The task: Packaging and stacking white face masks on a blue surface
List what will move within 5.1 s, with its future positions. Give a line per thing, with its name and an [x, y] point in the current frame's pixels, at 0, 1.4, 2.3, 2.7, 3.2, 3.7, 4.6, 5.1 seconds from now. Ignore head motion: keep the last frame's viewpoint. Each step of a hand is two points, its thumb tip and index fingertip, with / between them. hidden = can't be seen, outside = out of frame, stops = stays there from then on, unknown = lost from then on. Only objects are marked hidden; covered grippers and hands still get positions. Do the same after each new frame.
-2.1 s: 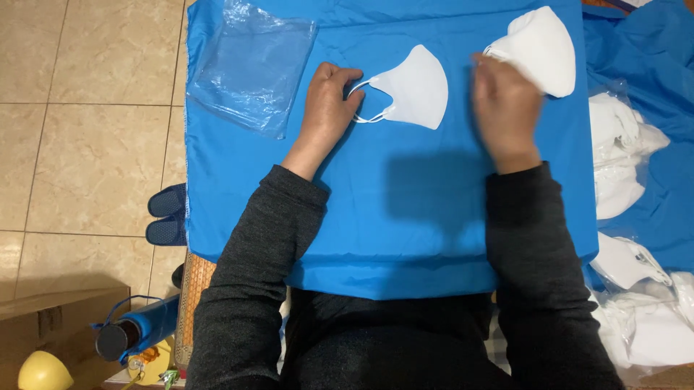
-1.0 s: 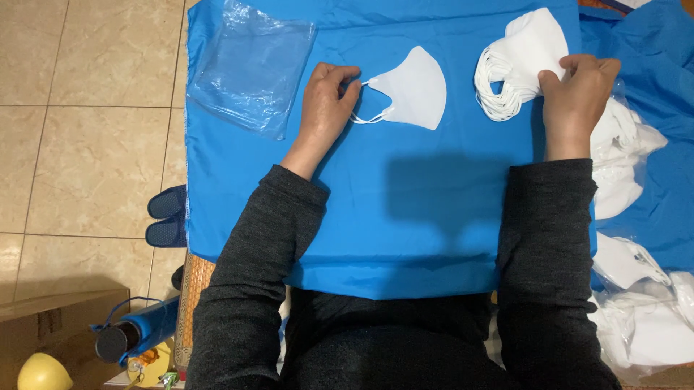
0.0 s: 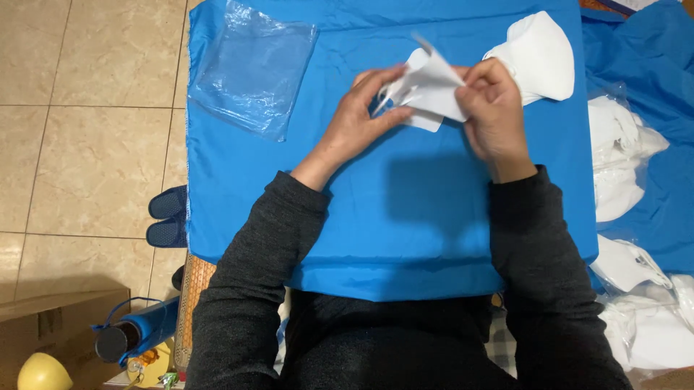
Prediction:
white face mask: [430, 85] [413, 91] [416, 90] [416, 90] [416, 90] hidden hidden hidden
white face mask: [541, 57] [541, 57] [541, 57] [539, 55] [513, 48] [435, 73] [415, 87] [416, 90]
left hand: [409, 113]/[403, 65] [355, 90]/[362, 76] [361, 83]/[358, 70] [361, 83]/[359, 70] [373, 80]/[365, 59] [396, 100]/[403, 95] [360, 90]/[365, 73] [365, 98]/[362, 76]
right hand: [454, 89]/[470, 84] [439, 104]/[434, 88] [550, 76]/[568, 63] [551, 76]/[557, 74] [543, 61]/[552, 59] [453, 88]/[468, 85] [442, 96]/[439, 79] [449, 92]/[447, 74]

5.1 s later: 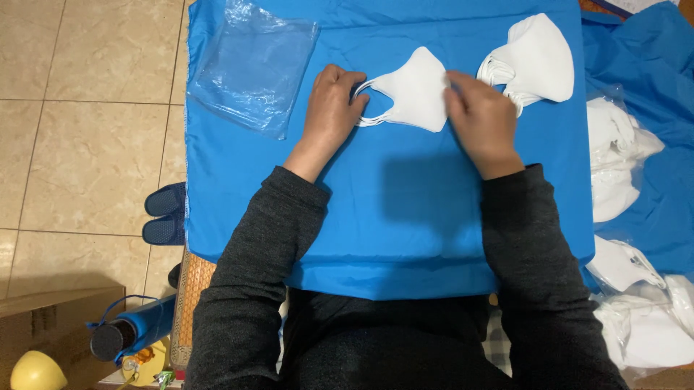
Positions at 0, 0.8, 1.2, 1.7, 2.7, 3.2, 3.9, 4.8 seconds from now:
white face mask: [540, 57] [540, 57] [541, 57] [514, 55] [425, 82] [419, 86] stops
left hand: [366, 97]/[363, 74] [369, 83]/[360, 66] [366, 85]/[359, 66] [380, 78]/[372, 54] [370, 81]/[372, 61] [364, 91]/[366, 69] [366, 97]/[365, 75] [368, 87]/[362, 69]
right hand: [450, 91]/[448, 73] [546, 75]/[566, 67] [554, 76]/[560, 74] [541, 63]/[559, 56] [449, 90]/[447, 73] [442, 94]/[439, 79] [453, 90]/[452, 74] [545, 76]/[564, 70]

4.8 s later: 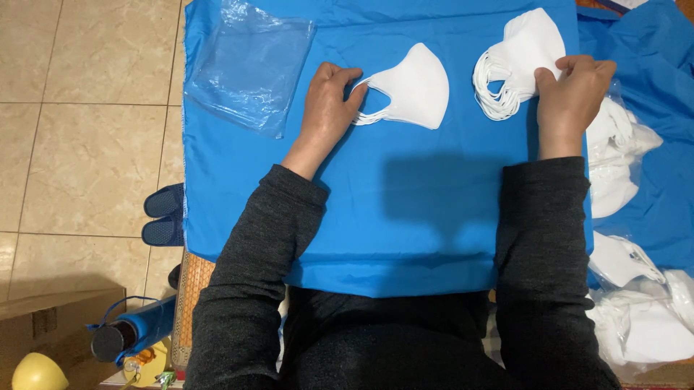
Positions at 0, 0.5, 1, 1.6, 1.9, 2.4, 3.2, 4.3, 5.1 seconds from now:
white face mask: [535, 52] [534, 54] [530, 59] [470, 56] [425, 67] [417, 80] [415, 85] stops
white face mask: hidden hidden hidden hidden [536, 53] [536, 53] [536, 53] [534, 53] [486, 56]
left hand: [364, 85]/[358, 67] [363, 89]/[357, 69] [363, 93]/[359, 69] [393, 90]/[376, 35] [385, 85]/[372, 37] [363, 85]/[365, 61] [370, 93]/[359, 65] [367, 85]/[359, 63] [404, 107]/[386, 42]
right hand: [541, 72]/[561, 66] [553, 75]/[552, 72] [566, 67]/[553, 56] [501, 66]/[520, 42] [460, 75]/[465, 53] [450, 92]/[440, 74] [486, 70]/[485, 52] [553, 74]/[556, 68] [508, 62]/[518, 61]

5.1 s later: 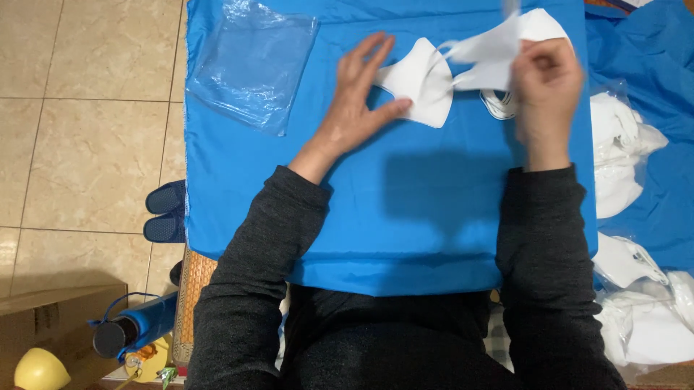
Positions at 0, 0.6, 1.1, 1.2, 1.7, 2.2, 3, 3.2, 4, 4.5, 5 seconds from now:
white face mask: [492, 54] [427, 72] [417, 83] [417, 83] [420, 84] [420, 84] [420, 84] [420, 84] hidden hidden hidden
white face mask: [545, 29] [545, 29] [545, 29] [545, 29] [545, 29] [545, 29] [522, 49] [486, 58] [428, 72] [419, 81] [419, 83]
left hand: [408, 105]/[392, 39] [368, 73]/[368, 45] [360, 85]/[365, 64] [359, 88]/[364, 65] [371, 87]/[361, 64] [370, 84]/[362, 62] [376, 81]/[365, 57] [401, 95]/[390, 44] [368, 74]/[371, 49] [361, 86]/[368, 63] [370, 90]/[360, 66]
right hand: [514, 60]/[525, 59] [456, 81]/[452, 76] [445, 95]/[441, 81] [444, 95]/[439, 83] [549, 61]/[551, 47] [549, 73]/[571, 65] [547, 58]/[561, 53] [509, 65]/[526, 62] [456, 81]/[453, 75] [447, 94]/[441, 81] [458, 84]/[453, 69]

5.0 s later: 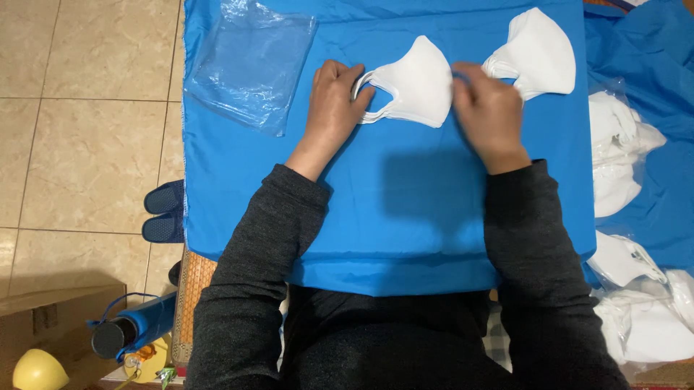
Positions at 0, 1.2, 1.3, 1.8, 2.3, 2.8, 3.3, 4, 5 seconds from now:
white face mask: [541, 52] [541, 52] [543, 51] [538, 40] [460, 53] [427, 72] [418, 81] stops
left hand: [370, 89]/[360, 65] [368, 79]/[359, 59] [368, 80]/[359, 59] [372, 79]/[363, 57] [413, 107]/[397, 44] [367, 73]/[367, 46] [369, 92]/[367, 64] [374, 83]/[365, 63] [371, 81]/[364, 61]
right hand: [459, 82]/[453, 67] [553, 74]/[568, 68] [553, 73]/[564, 69] [558, 58]/[573, 58] [480, 71]/[493, 44] [452, 84]/[444, 71] [442, 96]/[440, 79] [509, 63]/[512, 46] [554, 76]/[565, 69]

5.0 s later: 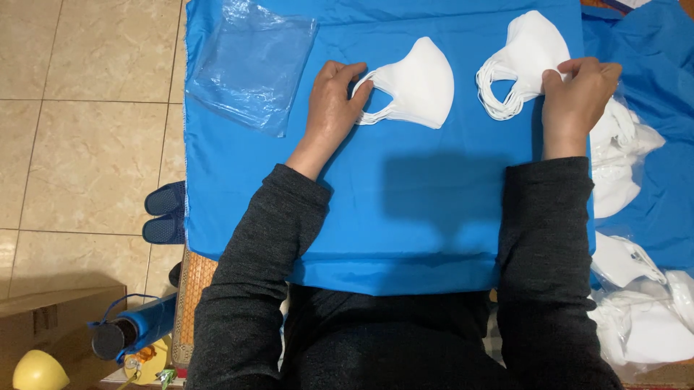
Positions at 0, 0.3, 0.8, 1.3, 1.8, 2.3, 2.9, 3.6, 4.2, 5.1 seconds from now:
white face mask: [538, 53] [537, 54] [502, 55] [453, 61] [427, 73] [423, 75] [419, 80] stops
left hand: [369, 82]/[363, 63] [368, 84]/[363, 63] [393, 87]/[379, 46] [387, 81]/[385, 46] [369, 73]/[371, 45] [367, 76]/[369, 57] [366, 80]/[368, 64] [369, 92]/[363, 64] [368, 87]/[361, 64] [367, 87]/[360, 63]
right hand: [552, 77]/[562, 70] [561, 76]/[559, 74] [523, 61]/[543, 59] [466, 76]/[482, 69] [452, 86]/[449, 72] [449, 88]/[445, 70] [448, 91]/[442, 73] [460, 83]/[457, 66] [545, 78]/[563, 63] [551, 76]/[557, 73]

